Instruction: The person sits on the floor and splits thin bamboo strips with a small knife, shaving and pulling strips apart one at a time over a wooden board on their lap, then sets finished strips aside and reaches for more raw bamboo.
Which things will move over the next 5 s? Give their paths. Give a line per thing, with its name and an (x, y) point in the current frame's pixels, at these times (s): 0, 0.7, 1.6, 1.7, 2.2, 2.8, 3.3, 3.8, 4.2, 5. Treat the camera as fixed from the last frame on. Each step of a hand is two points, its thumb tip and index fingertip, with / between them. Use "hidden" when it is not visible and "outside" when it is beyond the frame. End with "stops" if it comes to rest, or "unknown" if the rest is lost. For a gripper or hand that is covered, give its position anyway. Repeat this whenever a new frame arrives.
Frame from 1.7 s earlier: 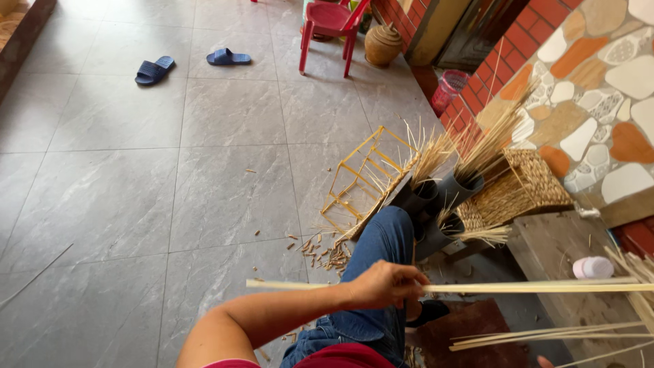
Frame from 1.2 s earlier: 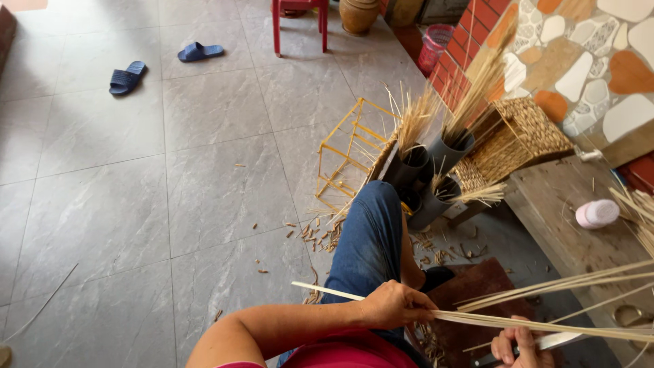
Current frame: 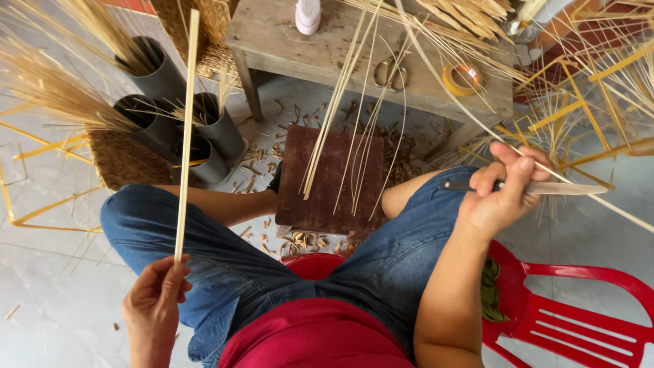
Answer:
small black-handled knife: (526, 187) hidden hidden (390, 181) (334, 204) (297, 248) (293, 271) (294, 270) (293, 269) (295, 258)
long flat bamboo strip: (187, 138) (257, 154) (299, 165) (317, 177) (271, 239) (254, 226) (129, 363) (139, 350) (144, 346) (265, 226)
thin split bamboo strip: (498, 137) (374, 108) (356, 116) stops
left hand: (178, 266)/(184, 259) (225, 262)/(227, 255) (238, 271)/(238, 264) (241, 278)/(242, 272) (224, 264)/(224, 247) (256, 236)/(249, 219) (269, 240)/(260, 222) (272, 239)/(265, 222) (270, 235)/(264, 221) (257, 241)/(251, 229)
right hand: (527, 161)/(525, 154) (358, 129)/(365, 103) (362, 190)/(355, 181) (368, 175)/(358, 162) (299, 213)/(295, 215) (307, 229)/(275, 200) (300, 250)/(273, 217) (301, 250)/(279, 211) (301, 246)/(279, 210) (300, 232)/(283, 203)

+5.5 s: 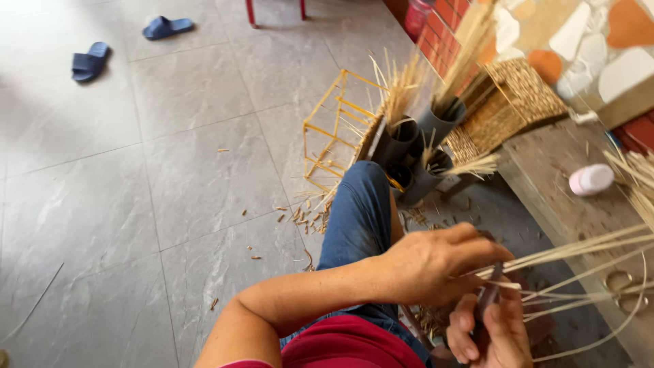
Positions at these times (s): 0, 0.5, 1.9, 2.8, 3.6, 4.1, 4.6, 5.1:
small black-handled knife: (484, 305) hidden (427, 300) (436, 312) (434, 329) (479, 340) (518, 359) outside
long flat bamboo strip: (499, 283) hidden (468, 251) (509, 250) (518, 228) (545, 227) (554, 304) (555, 323)
thin split bamboo strip: hidden hidden hidden hidden hidden hidden (578, 280) (587, 300)
left hand: (480, 285)/(503, 255) (492, 296)/(492, 282) (628, 217)/(609, 208) (554, 236)/(545, 232) (556, 219)/(551, 215) (578, 169)/(569, 178) (568, 301)/(571, 303) (570, 324)/(574, 326)
right hand: (496, 305)/(490, 267) (483, 288)/(472, 256) (433, 274)/(426, 263) (442, 290)/(435, 282) (440, 304)/(434, 295) (498, 317)/(482, 303) (528, 333)/(517, 330) (535, 345)/(525, 341)

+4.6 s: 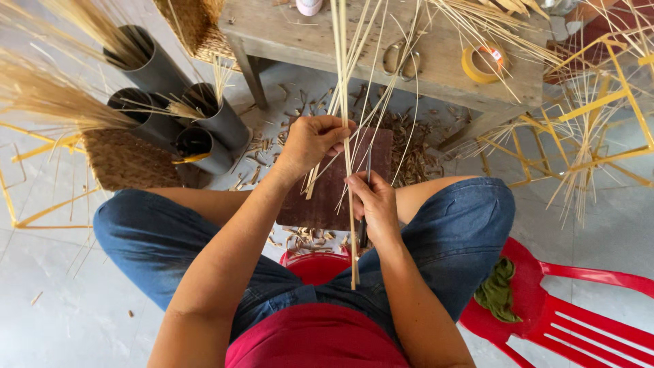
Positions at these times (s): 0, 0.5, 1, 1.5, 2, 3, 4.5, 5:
small black-handled knife: (366, 202) (381, 197) (400, 196) (421, 195) (373, 198) (317, 216) (336, 229) (344, 228)
long flat bamboo strip: (346, 138) (365, 146) (409, 136) (437, 127) (346, 163) (132, 233) (216, 313) (203, 339)
thin split bamboo strip: (341, 102) (363, 107) (360, 139) (373, 120) (367, 109) stops
left hand: (348, 129)/(354, 126) (370, 138)/(376, 135) (362, 133)/(366, 126) (381, 106)/(378, 92) (344, 172)/(348, 166) (159, 241)/(173, 237) (292, 257)/(290, 245) (291, 258)/(292, 251)
right hand: (354, 178)/(350, 181) (369, 176)/(365, 178) (396, 173)/(395, 170) (419, 171)/(417, 168) (360, 188)/(356, 187) (304, 225)/(304, 225) (316, 230)/(318, 233) (323, 221)/(324, 230)

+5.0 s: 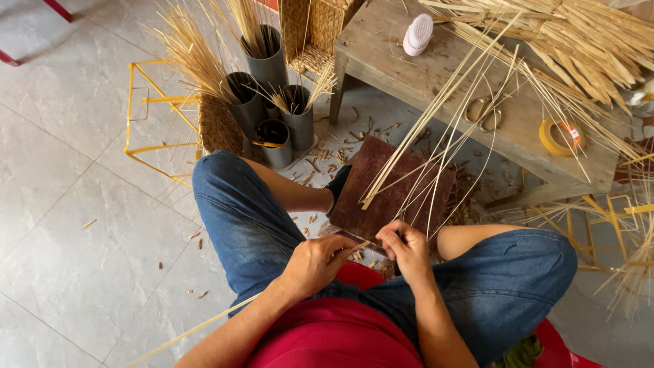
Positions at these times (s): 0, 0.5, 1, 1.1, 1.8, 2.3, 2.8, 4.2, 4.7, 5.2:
small black-handled knife: (400, 243) (393, 233) (379, 243) (376, 247) (370, 249) (368, 252) stops
long flat bamboo strip: (250, 300) (360, 243) outside outside (186, 355) (199, 313) (216, 259) (248, 262) (237, 291) (236, 291)
left hand: (350, 252)/(351, 246) (351, 251)/(349, 246) (327, 237)/(325, 235) (328, 238)/(325, 236) (327, 240)/(324, 238) (321, 247)/(322, 240) (293, 208)/(301, 199) (328, 234)/(333, 227) (331, 240)/(336, 232) (332, 243)/(338, 235)
right hand: (382, 231)/(379, 239) (379, 230)/(375, 234) (369, 225)/(360, 220) (366, 229)/(357, 225) stops

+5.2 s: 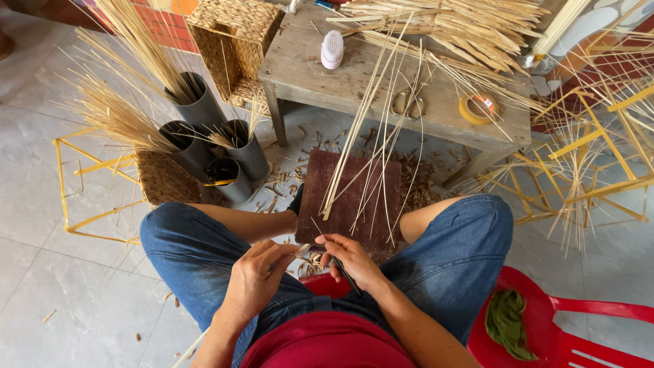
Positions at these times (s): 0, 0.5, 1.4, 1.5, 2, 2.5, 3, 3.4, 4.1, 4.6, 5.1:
small black-handled knife: (338, 261) (336, 259) (343, 246) (344, 246) (370, 227) (431, 207) (424, 215) (419, 216) (410, 218) (403, 220) (400, 218)
long flat bamboo strip: (204, 332) (303, 251) (322, 259) (324, 259) (224, 198) (335, 229) (421, 183) (415, 185) (406, 187) (400, 186) (397, 186)
left hand: (291, 257)/(294, 248) (294, 260)/(296, 253) (319, 264)/(319, 256) (321, 264)/(321, 255) (311, 183)/(312, 173) (405, 177)/(410, 165) (415, 192)/(423, 175) (409, 194)/(417, 175) (402, 194)/(405, 179) (396, 191)/(397, 182) (394, 191)/(395, 182)
right hand: (327, 241)/(315, 237) (327, 241)/(315, 238) (330, 248)/(327, 249) (331, 248)/(328, 250) (379, 211)/(351, 211) (446, 200)/(438, 167) (438, 207)/(429, 178) (432, 209)/(421, 180) (424, 211)/(413, 185) (416, 213)/(403, 186) (412, 209)/(401, 188)

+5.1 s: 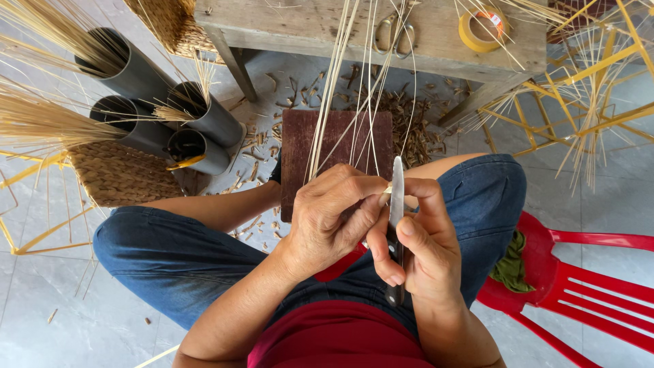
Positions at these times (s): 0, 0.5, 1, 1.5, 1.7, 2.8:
small black-handled knife: (395, 231) (387, 229) (391, 222) (370, 222) (384, 216) (355, 217)
long flat bamboo strip: (388, 190) (377, 196) (369, 195) (364, 187) (359, 195) (355, 180)
left hand: (385, 196)/(385, 186) (374, 201)/(372, 194) (361, 208)/(365, 199) (348, 204)/(352, 190) (346, 211)/(351, 201) (339, 189)/(316, 153)
right hand: (410, 219)/(394, 186) (400, 218)/(384, 190) (404, 209)/(389, 181) (377, 205)/(368, 189) (394, 201)/(384, 183) (359, 195)/(344, 189)

